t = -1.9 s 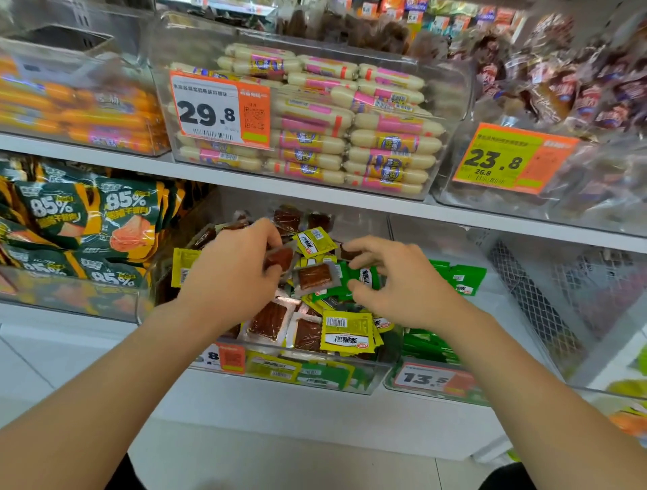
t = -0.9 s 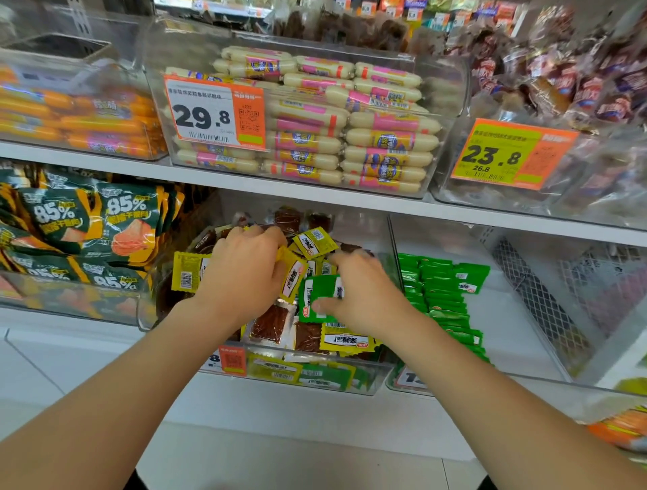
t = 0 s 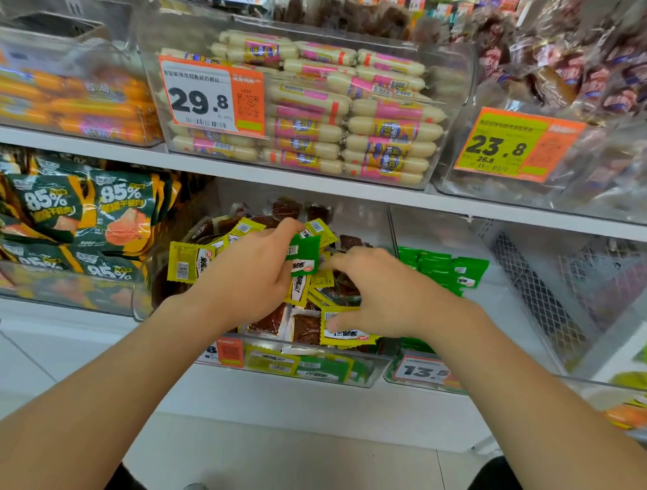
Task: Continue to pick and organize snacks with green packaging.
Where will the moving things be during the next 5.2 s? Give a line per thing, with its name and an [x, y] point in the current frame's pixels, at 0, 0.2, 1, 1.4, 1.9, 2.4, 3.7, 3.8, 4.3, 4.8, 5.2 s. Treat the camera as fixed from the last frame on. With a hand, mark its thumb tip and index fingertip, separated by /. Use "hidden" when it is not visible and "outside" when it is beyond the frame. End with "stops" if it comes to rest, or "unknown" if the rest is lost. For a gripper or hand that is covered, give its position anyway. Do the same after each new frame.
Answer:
bunch of green snack packets: hidden hidden [358, 254] [337, 276] [377, 245] [346, 247] [346, 253] [347, 250] [342, 246] [362, 243] [457, 256]
green snack packet: [303, 254] [298, 254] [286, 221] [307, 230] [307, 242] hidden hidden hidden hidden hidden hidden
left hand: [290, 258]/[304, 224] [278, 266]/[304, 233] [271, 231]/[287, 231] [286, 266]/[322, 248] [291, 244]/[304, 218] [339, 262]/[350, 233] [338, 250]/[341, 232] [337, 241]/[344, 228] [363, 240]/[354, 229] [350, 213]/[385, 226] [405, 253]/[405, 237]
right hand: [326, 327]/[323, 278] [336, 303]/[344, 265] [346, 270]/[348, 274] [316, 302]/[324, 270] [362, 228]/[367, 217] [350, 226]/[340, 206] [373, 226]/[361, 214] [369, 229]/[359, 221] [351, 235]/[354, 218] [352, 266]/[364, 219] [461, 279]/[464, 239]

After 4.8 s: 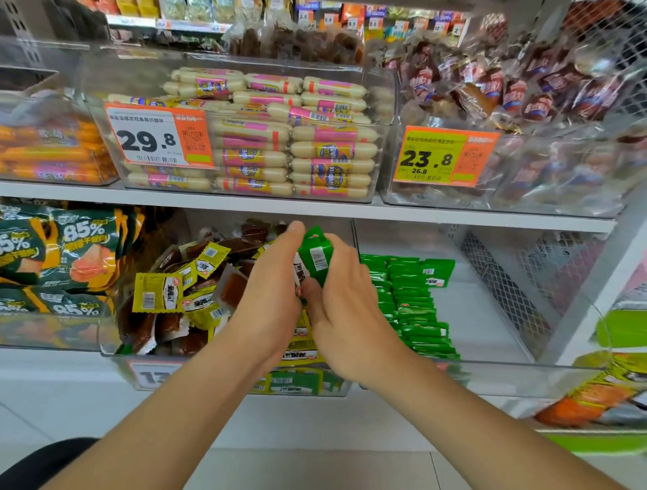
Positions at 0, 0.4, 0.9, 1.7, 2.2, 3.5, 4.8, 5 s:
bunch of green snack packets: [314, 258] [410, 260] [439, 282] [432, 276] hidden hidden hidden hidden
left hand: [299, 232]/[334, 240] [358, 263]/[359, 248] [400, 291]/[390, 294] [408, 290]/[406, 293] [318, 309]/[321, 290] [276, 330]/[282, 294] [316, 355]/[323, 314] [314, 347]/[333, 308]
right hand: [309, 280]/[316, 235] [416, 282]/[415, 244] [460, 303]/[451, 275] [436, 293]/[446, 260] [379, 286]/[361, 286] [325, 343]/[292, 296] [307, 270]/[311, 254] [311, 266]/[316, 239]

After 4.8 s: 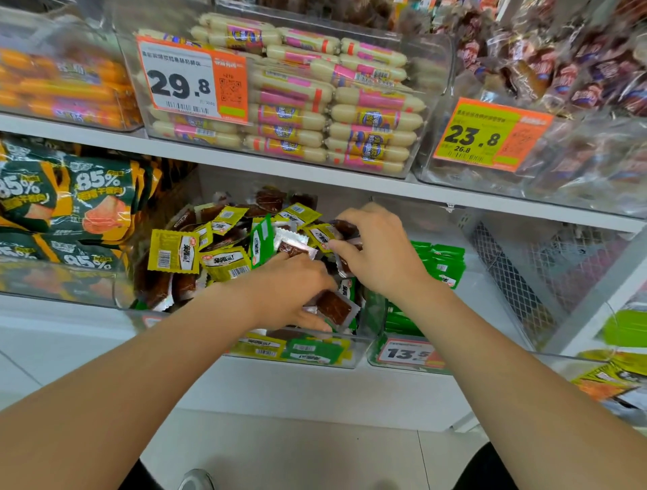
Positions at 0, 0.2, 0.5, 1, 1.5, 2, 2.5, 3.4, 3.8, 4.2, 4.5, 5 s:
bunch of green snack packets: [262, 240] [262, 240] [262, 240] [279, 250] [278, 265] [277, 258] [296, 265] [284, 235] [345, 235] [365, 244] [364, 251] [352, 249]
green snack packet: hidden hidden hidden hidden hidden hidden [315, 346] [315, 346] [315, 346] [331, 349] [320, 352] [318, 284]
left hand: [332, 329]/[339, 289] [329, 320]/[349, 285] [325, 326]/[327, 300] [301, 264]/[307, 242] [281, 286]/[280, 250] [276, 272]/[274, 239] [293, 236]/[287, 258] [280, 222]/[285, 205] [314, 227]/[303, 249] [318, 350]/[313, 344] [299, 336]/[318, 333] [307, 286]/[324, 269]
right hand: [328, 243]/[333, 227] [333, 239]/[340, 212] [345, 235]/[341, 229] [342, 226]/[344, 203] [284, 298]/[295, 265] [315, 301]/[292, 258] [308, 267]/[315, 257] [328, 268]/[325, 235] [349, 239]/[348, 246] [367, 245]/[370, 255] [365, 252]/[368, 260] [353, 247]/[344, 245]

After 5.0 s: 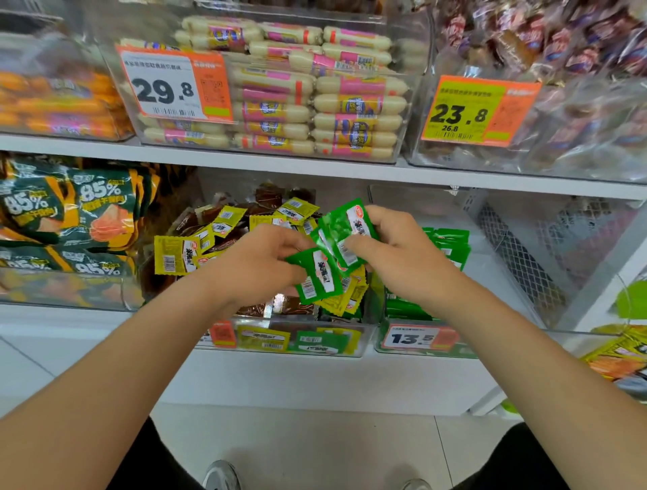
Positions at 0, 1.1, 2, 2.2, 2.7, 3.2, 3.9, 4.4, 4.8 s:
bunch of green snack packets: [344, 237] [345, 245] [356, 241] [432, 231] [451, 255] [449, 256] hidden hidden hidden
left hand: [306, 277]/[321, 260] [306, 328]/[295, 318] [326, 244]/[346, 227] [365, 246]/[384, 239] [420, 273]/[410, 279] [418, 281]/[400, 287] [371, 318]/[358, 243] [329, 259]/[337, 237] [302, 267]/[311, 233]
right hand: [346, 236]/[338, 235] [347, 248]/[338, 237] [361, 251]/[350, 208] [445, 250]/[439, 216] [452, 292]/[444, 256] [452, 272]/[453, 246] [395, 234]/[376, 237] [371, 241]/[353, 227] [336, 302]/[327, 222]

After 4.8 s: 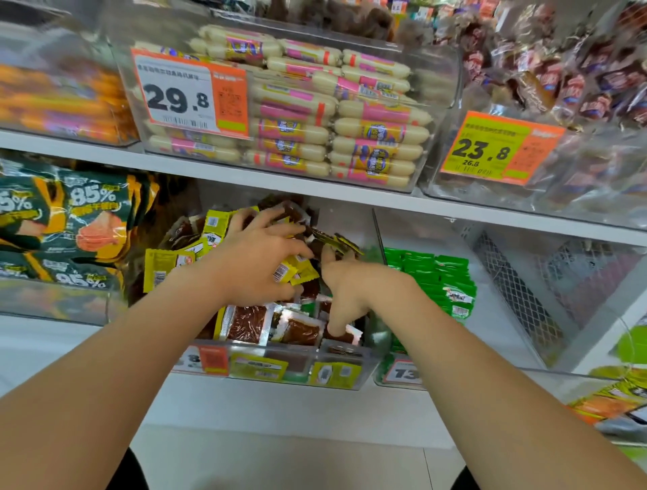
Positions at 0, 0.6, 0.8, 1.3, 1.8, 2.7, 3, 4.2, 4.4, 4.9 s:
bunch of green snack packets: hidden hidden hidden hidden hidden [327, 297] [326, 288] [377, 246] [379, 246] [328, 247]
left hand: [304, 291]/[315, 255] [298, 273]/[276, 207] [299, 297]/[282, 207] [299, 309]/[294, 215] [295, 264]/[289, 205] [289, 302]/[276, 299] [284, 291]/[303, 271] [357, 271]/[336, 285] [352, 292]/[344, 298] [308, 229]/[323, 240]
right hand: [336, 330]/[331, 244] [305, 252]/[326, 237] [297, 252]/[313, 251] [277, 277]/[307, 227] [285, 256]/[301, 219] [334, 312]/[309, 276] [325, 292]/[310, 276] [380, 252]/[375, 233] [383, 254]/[376, 235] [323, 277]/[329, 240]

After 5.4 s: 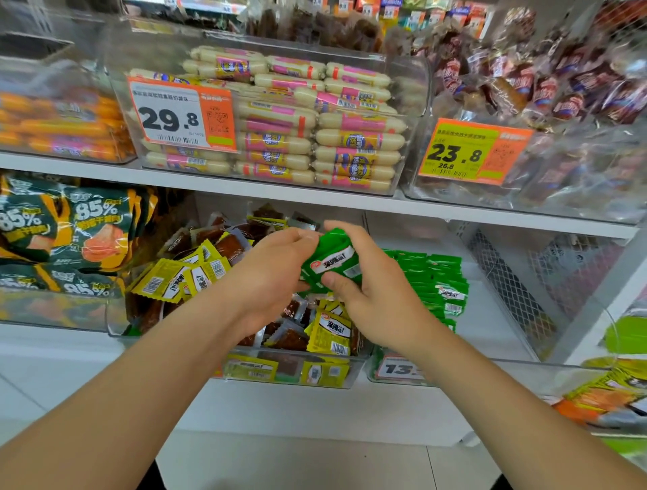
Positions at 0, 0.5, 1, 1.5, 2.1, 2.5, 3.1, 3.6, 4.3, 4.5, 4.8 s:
bunch of green snack packets: [332, 262] [359, 254] [368, 253] [359, 250] [321, 262] [340, 236] [347, 254] [336, 236] [350, 231] [347, 243] [358, 255]
green snack packet: hidden [318, 288] [327, 271] [301, 261] hidden hidden hidden hidden hidden hidden hidden
left hand: [311, 235]/[329, 244] [303, 293]/[309, 274] [323, 278]/[304, 275] [294, 248]/[285, 247] [302, 231]/[310, 240] [310, 233]/[334, 221] [320, 230]/[326, 219] [333, 259]/[329, 210] [322, 228]/[334, 198] [323, 224]/[363, 224] [336, 219]/[381, 233]
right hand: [324, 277]/[319, 227] [362, 261]/[361, 236] [367, 258]/[369, 236] [360, 263]/[349, 236] [329, 269]/[326, 228] [345, 242]/[349, 220] [352, 261]/[352, 216] [333, 253]/[345, 238] [352, 238]/[363, 210] [339, 252]/[347, 231] [356, 278]/[354, 231]

